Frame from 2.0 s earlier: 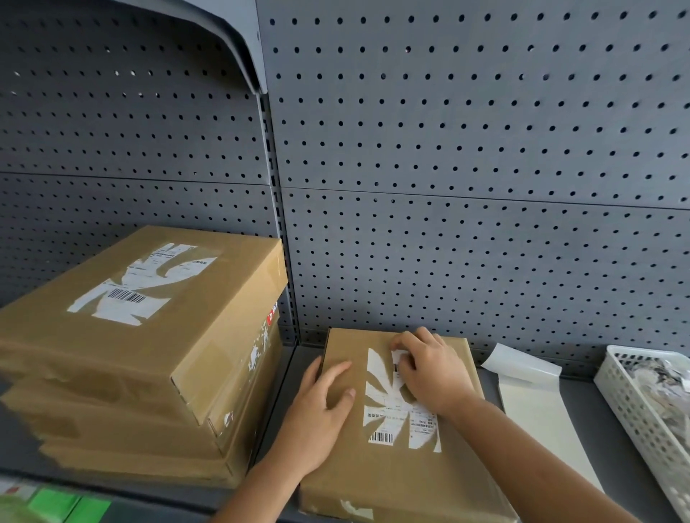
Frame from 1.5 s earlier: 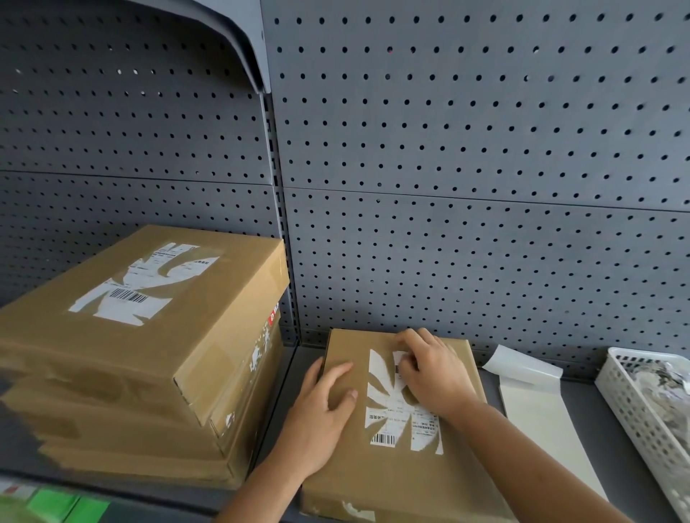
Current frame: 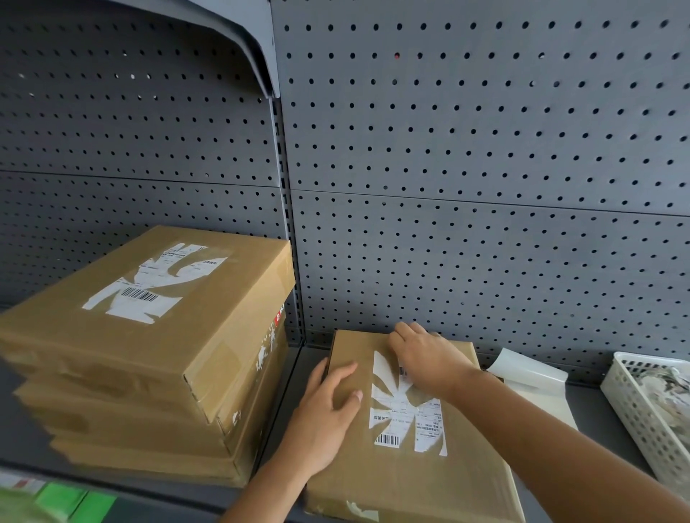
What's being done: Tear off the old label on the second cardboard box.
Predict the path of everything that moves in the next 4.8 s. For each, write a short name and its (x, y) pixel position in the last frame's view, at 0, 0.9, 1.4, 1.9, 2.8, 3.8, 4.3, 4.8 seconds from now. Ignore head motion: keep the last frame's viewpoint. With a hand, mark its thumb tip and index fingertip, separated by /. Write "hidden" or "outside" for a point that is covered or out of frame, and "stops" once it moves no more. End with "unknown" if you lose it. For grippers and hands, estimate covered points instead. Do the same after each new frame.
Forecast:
torn white label scraps: (415, 408) (414, 409) (414, 402) (419, 399) (443, 411) (421, 411) (433, 421) (456, 413)
right hand: (413, 362)/(397, 344) (403, 350)/(395, 347) (438, 366)/(417, 361) (424, 366)/(423, 374) (451, 385)/(441, 376) (416, 404)/(398, 388) (434, 411)/(429, 415) (461, 405)/(463, 413)

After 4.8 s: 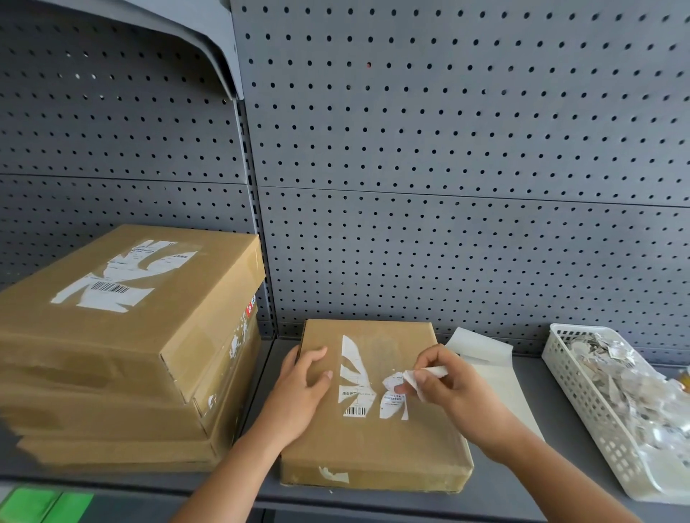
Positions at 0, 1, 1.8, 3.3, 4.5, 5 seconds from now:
torn white label scraps: (414, 380) (410, 394) (436, 372) (405, 384) (400, 388) (400, 391)
right hand: (418, 372)/(420, 378) (404, 400)/(400, 409) (406, 373)/(426, 377) (415, 372)/(404, 379) (403, 376)/(383, 376) (398, 384)/(382, 381)

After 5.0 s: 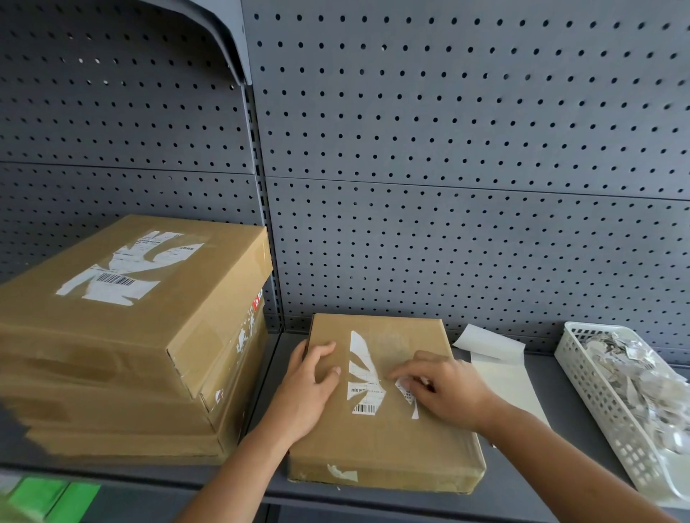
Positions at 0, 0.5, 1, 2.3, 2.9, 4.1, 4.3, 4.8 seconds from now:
torn white label scraps: (410, 388) (410, 388) (414, 386) (427, 368) (423, 369) (422, 368) (422, 370) (425, 365)
right hand: (407, 382)/(391, 378) (413, 373)/(405, 378) (413, 377)/(406, 380) (429, 368)/(415, 374) (422, 369)/(407, 372) (423, 366)/(410, 370) (427, 370)/(412, 375) (425, 367)/(413, 370)

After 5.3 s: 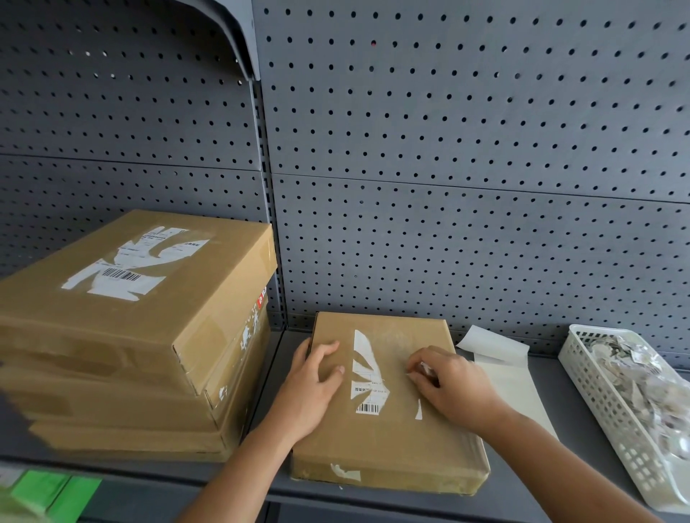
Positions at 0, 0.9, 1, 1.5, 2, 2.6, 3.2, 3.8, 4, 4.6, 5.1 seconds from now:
torn white label scraps: (426, 370) (437, 359) (440, 360) (439, 371) (449, 368) (441, 395) (432, 398) (452, 398) (501, 398) outside outside
right hand: (413, 373)/(410, 371) (421, 363)/(429, 367) (415, 368)/(433, 369) (430, 371)/(426, 374) (443, 372)/(437, 380) (431, 393)/(416, 398) (424, 398)/(420, 402) (438, 397)/(436, 408) (488, 379)/(485, 388) (681, 374)/(670, 370) outside/(678, 389)

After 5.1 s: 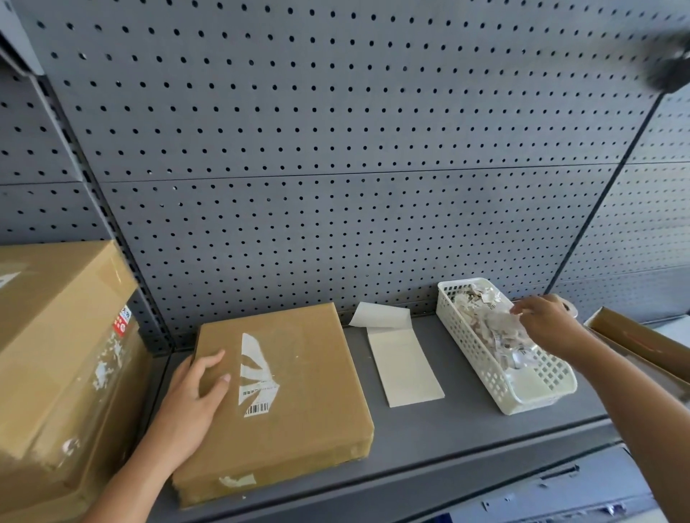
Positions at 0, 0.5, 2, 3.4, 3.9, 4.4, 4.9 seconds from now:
right hand: (526, 315)/(509, 316) (506, 320)/(513, 318) (298, 338)/(285, 340) (252, 331)/(245, 331) (256, 328)/(247, 328) (261, 333)/(248, 327) (250, 331)/(247, 327)

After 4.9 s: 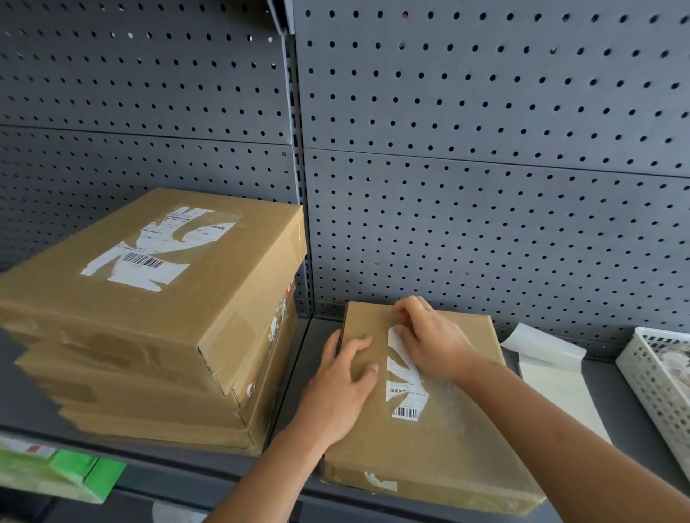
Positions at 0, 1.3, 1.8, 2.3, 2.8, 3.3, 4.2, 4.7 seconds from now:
white shipping label strip: (397, 345) (423, 366) (441, 378) (462, 374) (480, 353) (409, 358) (412, 358) hidden
right hand: (400, 324)/(396, 318) (438, 359)/(432, 364) (459, 370)/(458, 376) (483, 356)/(477, 365) (485, 353)/(474, 342) (399, 354)/(386, 351) (398, 355)/(391, 353) (392, 348)/(395, 348)

